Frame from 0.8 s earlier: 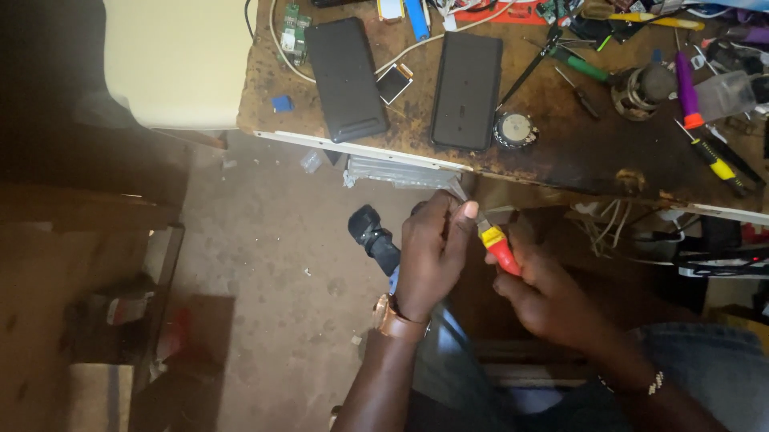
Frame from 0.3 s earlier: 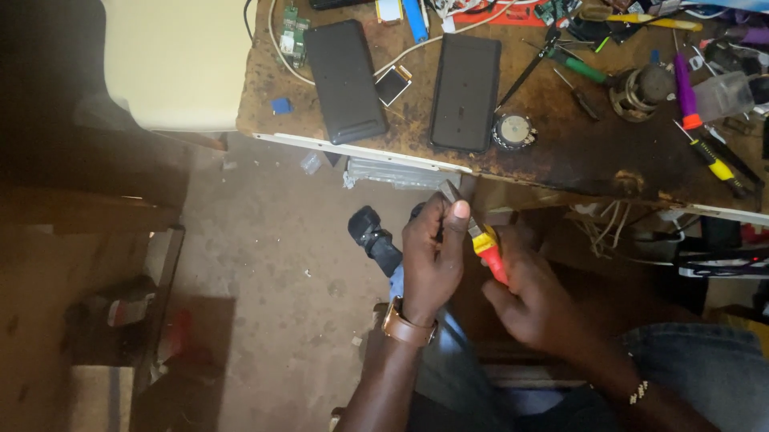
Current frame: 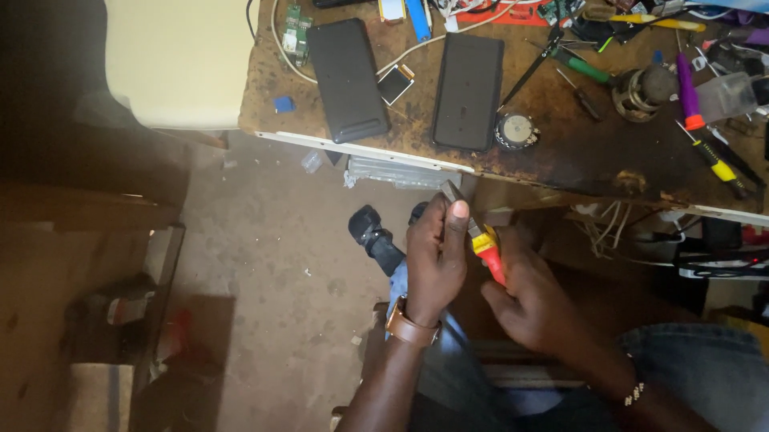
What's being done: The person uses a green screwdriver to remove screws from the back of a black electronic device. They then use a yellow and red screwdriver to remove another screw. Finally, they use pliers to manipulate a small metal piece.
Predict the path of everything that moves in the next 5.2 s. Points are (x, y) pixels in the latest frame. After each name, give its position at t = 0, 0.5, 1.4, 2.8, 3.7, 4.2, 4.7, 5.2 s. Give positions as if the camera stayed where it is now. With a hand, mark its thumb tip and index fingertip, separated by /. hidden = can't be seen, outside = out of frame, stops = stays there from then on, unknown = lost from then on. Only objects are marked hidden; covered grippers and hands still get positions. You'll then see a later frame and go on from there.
red and yellow pliers: (484, 244) (493, 240) (498, 240) stops
left hand: (460, 208)/(463, 224) (459, 203)/(463, 228) (461, 209)/(460, 204) (463, 215)/(462, 208) stops
right hand: (490, 286)/(498, 273) (494, 282)/(484, 269) (505, 289)/(471, 256) (505, 286)/(478, 258) (514, 295)/(476, 259) (513, 290)/(479, 255) (510, 286)/(479, 257) (512, 287)/(483, 251)

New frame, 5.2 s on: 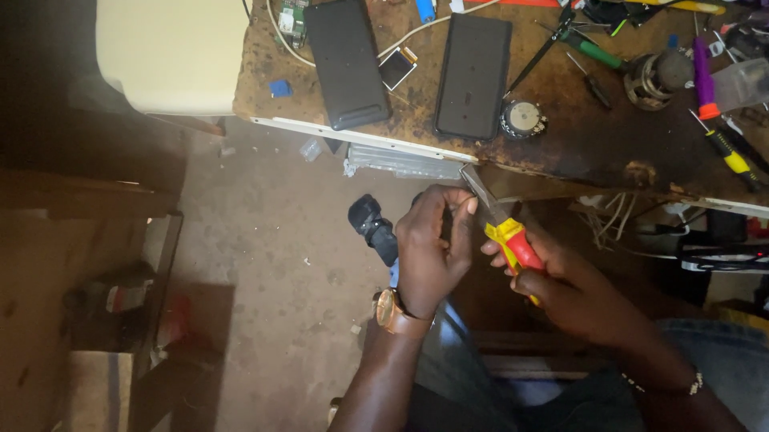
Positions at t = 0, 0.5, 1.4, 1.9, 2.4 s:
right hand: (516, 281)/(486, 243) (530, 287)/(480, 251) (520, 282)/(489, 257) stops

